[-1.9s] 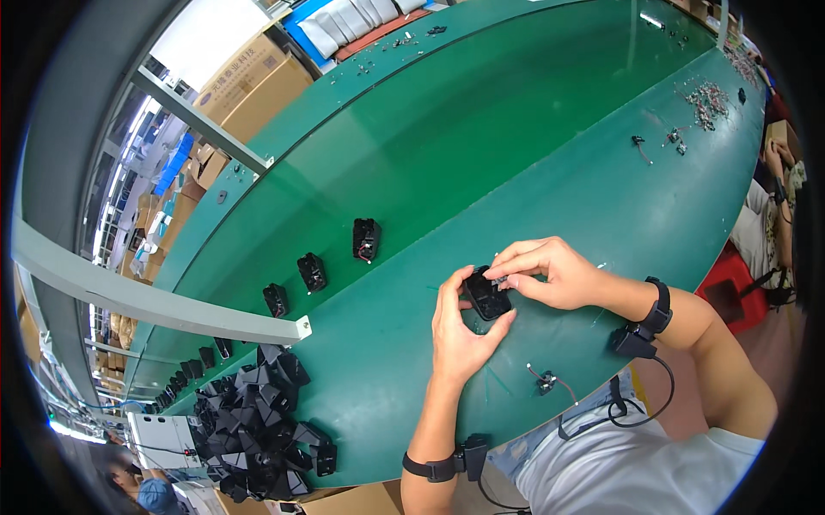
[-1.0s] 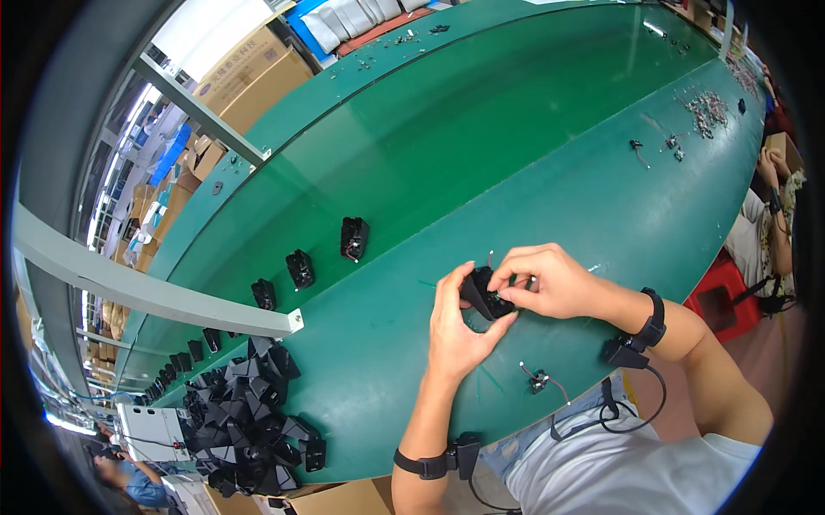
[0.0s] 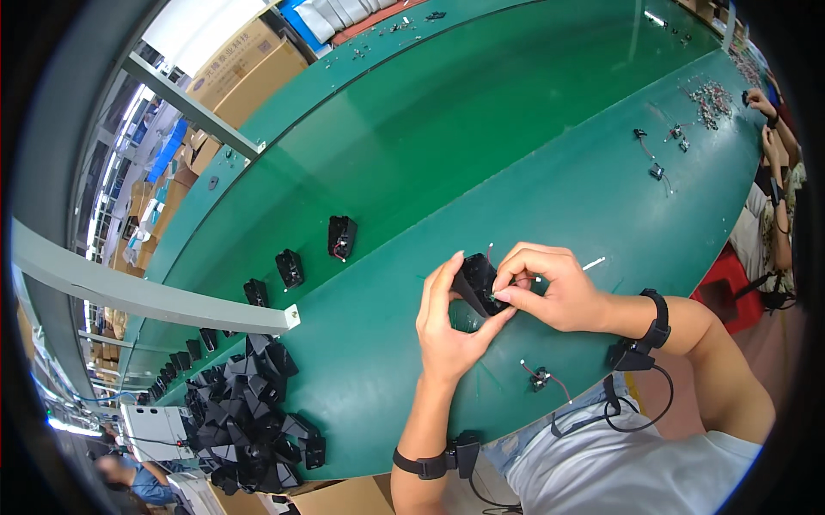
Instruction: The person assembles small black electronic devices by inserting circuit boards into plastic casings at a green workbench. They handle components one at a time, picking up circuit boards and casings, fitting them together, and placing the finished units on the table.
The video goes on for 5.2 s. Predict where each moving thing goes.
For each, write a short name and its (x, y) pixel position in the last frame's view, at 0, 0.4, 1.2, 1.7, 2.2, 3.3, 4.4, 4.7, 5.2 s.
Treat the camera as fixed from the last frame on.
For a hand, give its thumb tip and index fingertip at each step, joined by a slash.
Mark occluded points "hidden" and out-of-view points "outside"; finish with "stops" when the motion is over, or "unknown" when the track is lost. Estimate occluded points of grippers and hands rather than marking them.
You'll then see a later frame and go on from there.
black plastic casing: (477, 285) (479, 284) (475, 290) (485, 290) (482, 289) (387, 203) (330, 239) stops
black plastic casing: hidden hidden hidden hidden hidden hidden (304, 354) (316, 359) (341, 351)
left hand: (509, 307)/(460, 254) (511, 305)/(463, 253) (499, 305)/(458, 252) (512, 308)/(467, 255) (512, 304)/(465, 256) (337, 320)/(306, 311) (321, 358)/(297, 353) (337, 362)/(297, 341) (350, 347)/(334, 335)
right hand: (502, 293)/(503, 287) (499, 297)/(499, 289) (497, 308)/(480, 300) (505, 307)/(497, 309) (498, 302)/(491, 301) (394, 240)/(393, 217) (488, 285)/(488, 262) (507, 281)/(489, 267) (500, 277)/(496, 265)

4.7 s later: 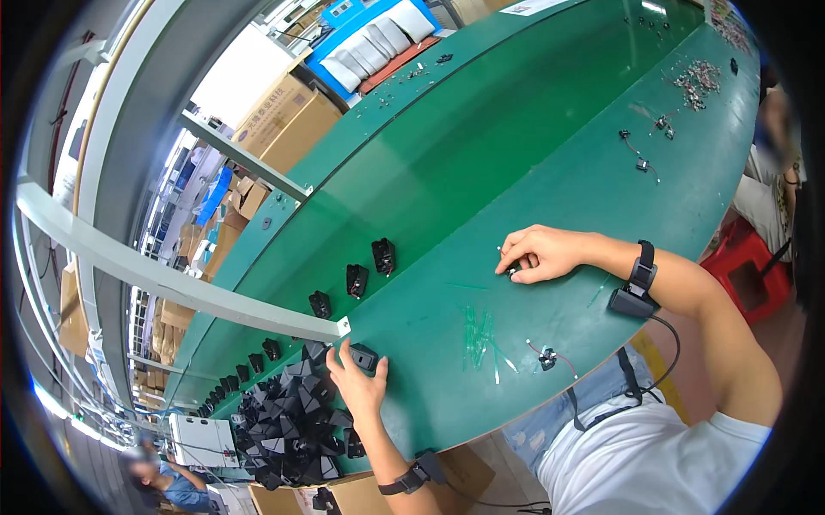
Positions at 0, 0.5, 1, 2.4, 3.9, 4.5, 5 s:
black plastic casing: (363, 358) (384, 348) (478, 276) (486, 263) (398, 243) (377, 256) (377, 256)
black plastic casing: hidden hidden hidden hidden hidden (354, 356) (435, 336)
left hand: (382, 364)/(348, 345) (394, 348)/(380, 339) (453, 275)/(464, 256) (493, 274)/(486, 253) (342, 343)/(307, 337) (368, 370)/(345, 349) (446, 355)/(422, 325)
right hand: (519, 280)/(504, 270) (512, 277)/(509, 268) (509, 265)/(511, 259) (518, 303)/(505, 282) (418, 258)/(410, 241) (497, 253)/(485, 239) (538, 307)/(522, 290)

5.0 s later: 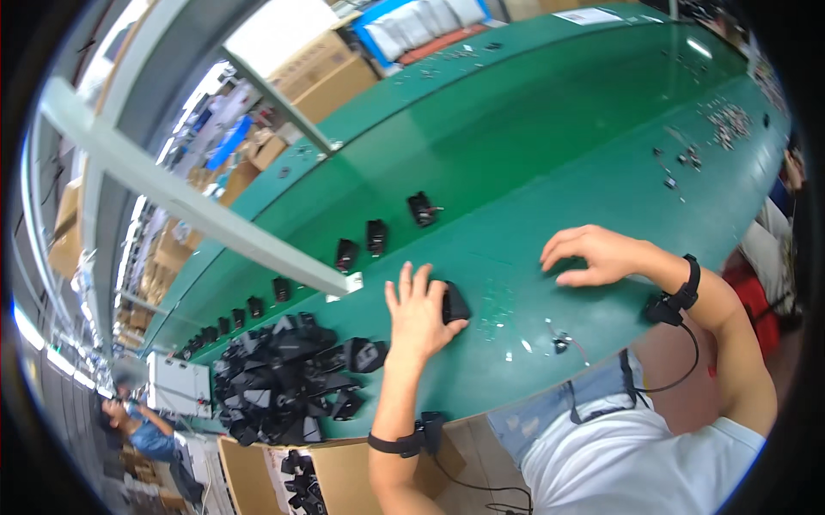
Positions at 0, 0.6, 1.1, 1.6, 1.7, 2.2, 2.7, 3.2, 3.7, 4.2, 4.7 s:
black plastic casing: (452, 303) (495, 263) (489, 249) (511, 265) (519, 266) (541, 270) (538, 268) (542, 269) (535, 260) (540, 265) (540, 268)
small circuit board with wires: (562, 342) (554, 309) (546, 282) (547, 274) (547, 271) (558, 260) (557, 280) (551, 290) (545, 275) hidden hidden
left hand: (459, 324)/(442, 289) (506, 282)/(489, 279) (509, 270)/(479, 229) (517, 296)/(516, 239) (532, 295)/(520, 238) (546, 298)/(545, 252) (539, 294)/(538, 253) (541, 298)/(537, 250) (534, 274)/(531, 246) (520, 260)/(526, 241) (518, 258)/(530, 248)
right hand: (564, 288)/(551, 269) (546, 288)/(538, 276) (560, 303)/(538, 278) (556, 278)/(544, 261) (557, 276)/(546, 261) (564, 263)/(553, 255) (561, 282)/(558, 274) (557, 290)/(554, 284) (553, 298)/(547, 276) (559, 284)/(550, 282) (561, 283)/(548, 284)

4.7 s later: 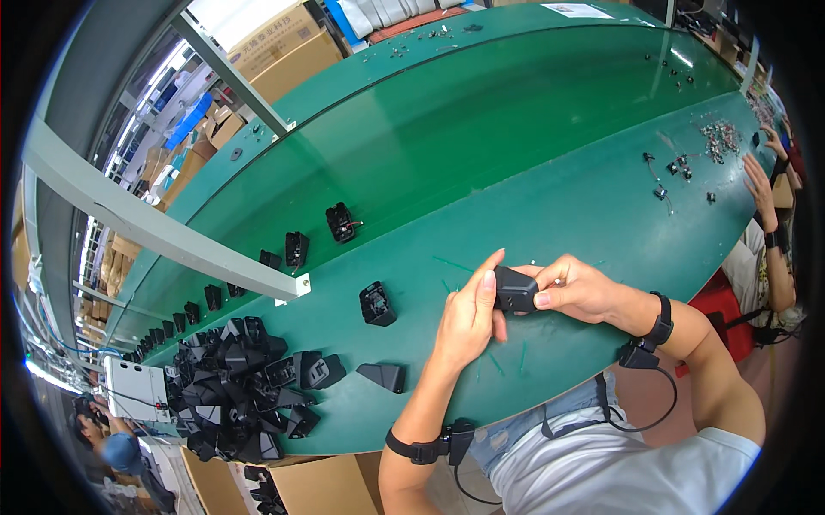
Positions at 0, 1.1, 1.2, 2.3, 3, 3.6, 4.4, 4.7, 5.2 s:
black plastic casing: (514, 291) (376, 211) stops
black plastic casing: (376, 304) (428, 278) (446, 277) (476, 292) (493, 292) (497, 291) (408, 187) (391, 197) (391, 197)
black plastic casing: (383, 376) (383, 376) (383, 376) (383, 376) (383, 376) (383, 376) (378, 377) (368, 382) (445, 337)
small circuit board with wires: hidden (517, 295) (517, 295) (500, 301) (503, 304) hidden hidden hidden hidden
bunch of wired circuit boards: (675, 169) (675, 169) (675, 169) (675, 169) (675, 169) (675, 169) (675, 169) (675, 169) (654, 185)
left hand: (487, 274)/(500, 258) (438, 288)/(422, 259) (458, 286)/(439, 257) (491, 310)/(481, 255) (493, 294)/(473, 244) (475, 270)/(479, 252) (403, 371)/(363, 350) (381, 376)/(352, 358) (448, 339)/(428, 302)
right hand: (536, 305)/(521, 304) (496, 238)/(477, 225) (532, 283)/(508, 269) (511, 301)/(509, 293) (515, 322)/(504, 306) (515, 290)/(505, 299) (411, 214)/(410, 198) (462, 223)/(457, 201) (633, 176)/(652, 144)

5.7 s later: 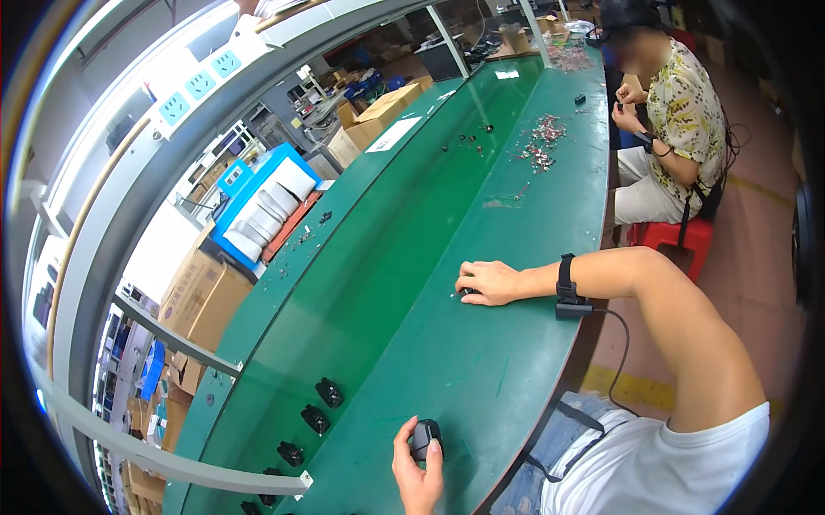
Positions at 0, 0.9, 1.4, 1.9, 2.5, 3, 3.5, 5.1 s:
black plastic casing: (425, 440) (387, 422) (398, 416) (387, 418) (389, 416) (377, 413) (371, 423) (332, 390)
small circuit board with wires: hidden (413, 393) (411, 385) (412, 413) (412, 421) (407, 415) hidden hidden
bunch of wired circuit boards: (467, 291) (438, 397) stops
left hand: (438, 442)/(414, 421) (411, 421)/(398, 409) (428, 426)/(391, 403) (404, 428)/(387, 403) (400, 428)/(392, 402) (391, 423)/(389, 403) (391, 412)/(401, 403) (370, 508)/(344, 511)
right hand: (465, 303)/(462, 292) (414, 399)/(403, 387) (413, 393)/(406, 378) (419, 409)/(408, 408) (419, 418)/(414, 415) (423, 425)/(401, 414) (423, 423)/(411, 415) (360, 379)/(346, 372)

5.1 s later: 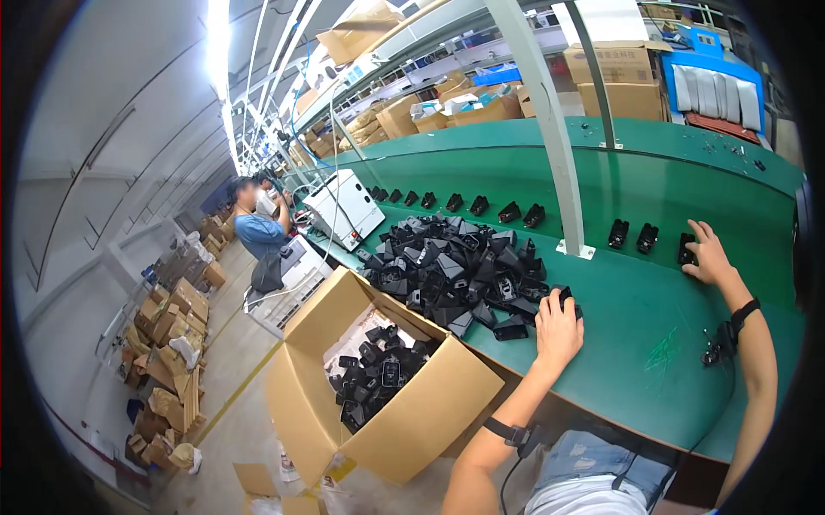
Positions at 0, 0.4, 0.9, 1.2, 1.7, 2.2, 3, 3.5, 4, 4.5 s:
black plastic casing: (567, 304) (579, 326) (580, 329) (590, 331) (662, 319) (690, 331) (693, 339) (696, 336) (690, 340) (701, 316)
bunch of wired circuit boards: (713, 350) (717, 362) (719, 328) (703, 339) (703, 329) (705, 323) (708, 314) stops
left hand: (579, 322)/(571, 299) (579, 344)/(581, 318) (589, 338)/(583, 317) (603, 337)/(589, 318) (662, 325)/(674, 292) (691, 337)/(705, 311) (693, 342)/(705, 322) (696, 341)/(709, 319) (695, 317)/(708, 320) (697, 320)/(701, 305)
right hand: (689, 271)/(691, 255) (709, 384)/(714, 354) (708, 340)/(719, 325) (715, 345)/(715, 332) (698, 340)/(701, 324) (711, 328)/(711, 323) (711, 336)/(713, 326) (716, 334)/(718, 327) (709, 342)/(713, 336) (720, 334)/(724, 328)

